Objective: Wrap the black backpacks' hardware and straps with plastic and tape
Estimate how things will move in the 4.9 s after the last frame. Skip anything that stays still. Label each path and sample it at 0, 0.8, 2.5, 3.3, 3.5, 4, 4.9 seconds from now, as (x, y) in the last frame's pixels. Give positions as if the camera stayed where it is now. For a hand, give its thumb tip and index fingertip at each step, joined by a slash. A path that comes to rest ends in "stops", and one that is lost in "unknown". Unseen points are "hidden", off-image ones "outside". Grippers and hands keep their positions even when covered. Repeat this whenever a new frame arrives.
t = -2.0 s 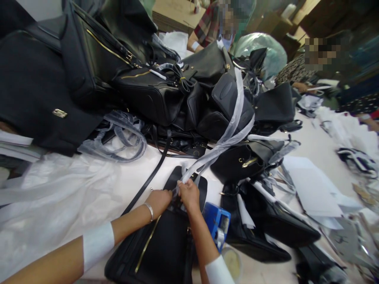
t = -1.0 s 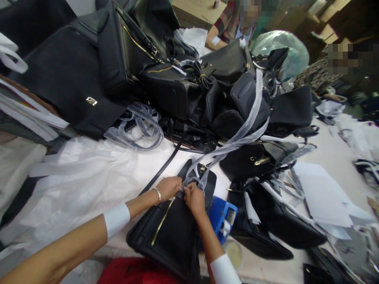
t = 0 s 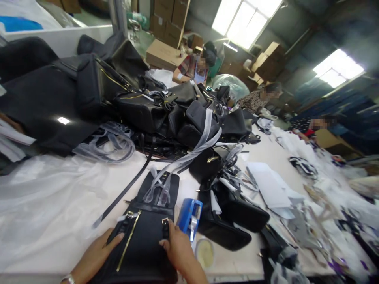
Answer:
black backpack with gold zipper: (145, 237) (155, 227) (150, 240) (144, 225) (135, 224) (95, 270) (114, 266)
white wrapping paper sheet: hidden (189, 190) (186, 195) (59, 230) (66, 224) (87, 244) (106, 242)
left hand: (123, 232)/(125, 229) (130, 230)/(129, 219) (163, 192)/(170, 193) (59, 236)/(70, 227) (67, 228)/(80, 221) (86, 255)/(113, 237) (102, 251)/(123, 233)
right hand: (167, 236)/(169, 222) (195, 183)/(196, 184) (198, 182)/(195, 181) (110, 231)/(118, 221) (107, 231)/(108, 224) (105, 247)/(103, 230) (118, 238)/(121, 217)

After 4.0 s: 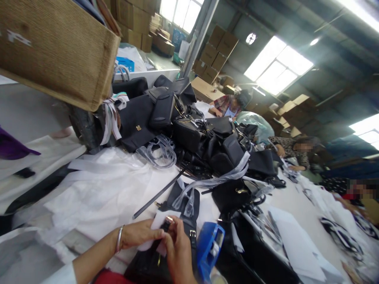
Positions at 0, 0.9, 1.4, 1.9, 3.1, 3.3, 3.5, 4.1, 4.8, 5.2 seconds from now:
black backpack with gold zipper: (166, 248) (175, 252) (174, 252) (174, 252) (182, 246) (182, 246) (174, 251) (174, 256) (180, 255) (179, 257)
white wrapping paper sheet: (159, 226) (168, 231) (166, 232) (167, 233) (167, 232) (167, 232) (167, 234) (165, 237) (174, 231) (178, 233)
left hand: (165, 233)/(175, 229) (169, 237)/(175, 230) (170, 233)/(175, 225) (170, 237)/(176, 231) (173, 221)/(177, 216) (173, 220)/(177, 215) (173, 226)/(177, 218) (177, 233)/(177, 238) (180, 230)/(182, 231) (183, 232)/(183, 232)
right hand: (167, 235)/(168, 220) (175, 232)/(179, 215) (177, 225)/(175, 215) (177, 223)/(175, 220) (177, 225)/(172, 215) (176, 224)/(170, 219) (177, 222)/(172, 221) (178, 227)/(177, 223) (184, 232)/(182, 221) (183, 229)/(182, 228)

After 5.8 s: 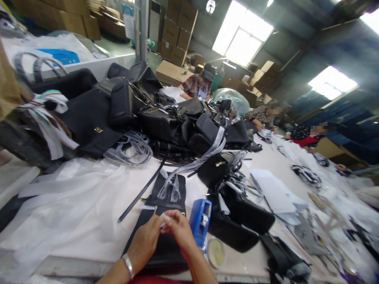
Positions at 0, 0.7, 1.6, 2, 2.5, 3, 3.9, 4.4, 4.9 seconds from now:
black backpack with gold zipper: (163, 241) (173, 233) (165, 238) (159, 243) (157, 239) (157, 239) (163, 240) (167, 234) (167, 235)
white wrapping paper sheet: (164, 221) (164, 223) (156, 227) (157, 227) (144, 232) (144, 232) (145, 229) (145, 224) (150, 225)
left hand: (159, 228)/(165, 229) (168, 221)/(163, 218) (166, 222)/(162, 218) (165, 224)/(161, 219) (156, 217)/(158, 216) (157, 217)/(159, 217) (147, 222)/(153, 224) (155, 224)/(156, 223) (156, 223)/(154, 228)
right hand: (166, 216)/(166, 216) (210, 239)/(209, 244) (203, 260)/(202, 268) (171, 227)/(165, 232) (163, 217)/(162, 211) (163, 213)/(159, 208) (152, 225)/(151, 219) (143, 245)/(150, 221) (206, 241)/(204, 244)

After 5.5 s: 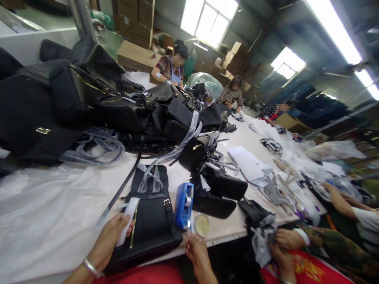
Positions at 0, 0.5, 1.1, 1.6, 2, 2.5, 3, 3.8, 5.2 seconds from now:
black backpack with gold zipper: (148, 225) (145, 227) (145, 230) (147, 225) (147, 223) (149, 216) (150, 204) stops
white wrapping paper sheet: (128, 219) (134, 220) (137, 223) (123, 228) (134, 227) (130, 224) (122, 218) stops
white wrapping paper sheet: hidden hidden hidden hidden hidden (173, 176) (178, 174) (179, 176) (151, 192)
left hand: (135, 215)/(135, 221) (131, 218)/(134, 215) (133, 228)/(133, 222) (122, 216)/(125, 225) (130, 214)/(134, 224) (128, 217)/(125, 221) (161, 185)/(164, 186) (176, 176)/(177, 179) (150, 182)/(156, 183)
right hand: (189, 231)/(188, 239) (150, 228)/(145, 230) (140, 226)/(136, 208) (124, 222)/(122, 208) (149, 206)/(141, 196) (179, 175)/(177, 170) (180, 173)/(180, 170) (182, 173)/(180, 174) (165, 189)/(166, 185)

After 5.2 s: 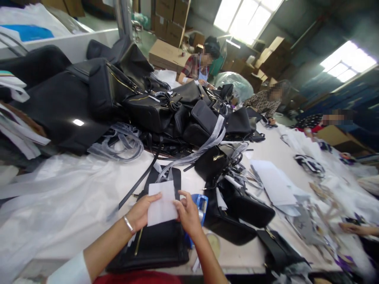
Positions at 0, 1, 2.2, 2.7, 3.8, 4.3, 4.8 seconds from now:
white wrapping paper sheet: (162, 203) (173, 230) (185, 233) (188, 232) (189, 231) (192, 232) (193, 229)
left hand: (162, 193)/(168, 194) (182, 223)/(186, 217) (190, 224)/(191, 218) (194, 226)/(194, 218) (198, 224)/(201, 228) (201, 231)/(201, 223) (203, 233)/(200, 221)
right hand: (177, 203)/(178, 197) (185, 232)/(184, 230) (196, 218)/(193, 213) (198, 216)/(195, 214) (196, 220)/(189, 220) (196, 219)/(192, 222) (197, 218)/(193, 222)

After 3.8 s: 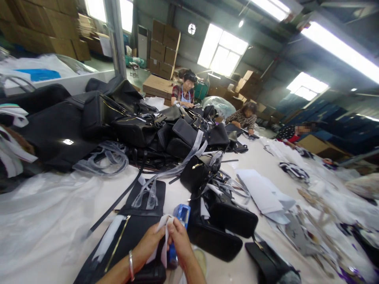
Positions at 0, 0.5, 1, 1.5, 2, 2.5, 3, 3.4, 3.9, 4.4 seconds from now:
black backpack with gold zipper: (134, 237) (133, 238) (131, 241) (130, 240) (130, 239) (127, 241) (129, 242) (131, 242) (133, 240) (138, 239)
white wrapping paper sheet: (163, 235) (165, 236) (169, 234) (166, 240) (167, 236) (163, 236) (167, 236) (169, 232) (170, 233) (179, 231)
left hand: (170, 224)/(174, 231) (172, 231)/(176, 226) (175, 235)/(176, 226) (172, 237)/(174, 242) (174, 240)/(175, 231) (170, 236)/(172, 233) (174, 236)/(177, 230) (175, 230)/(176, 225) (174, 229)/(175, 230) (174, 241)/(183, 230)
right hand: (169, 222)/(165, 224) (170, 221)/(167, 227) (172, 221)/(170, 227) (175, 229)/(169, 227) (171, 223)/(169, 230) (170, 228)/(170, 216) (175, 224)/(172, 228) (177, 223)/(175, 224) (177, 221)/(177, 223) (186, 223)/(183, 223)

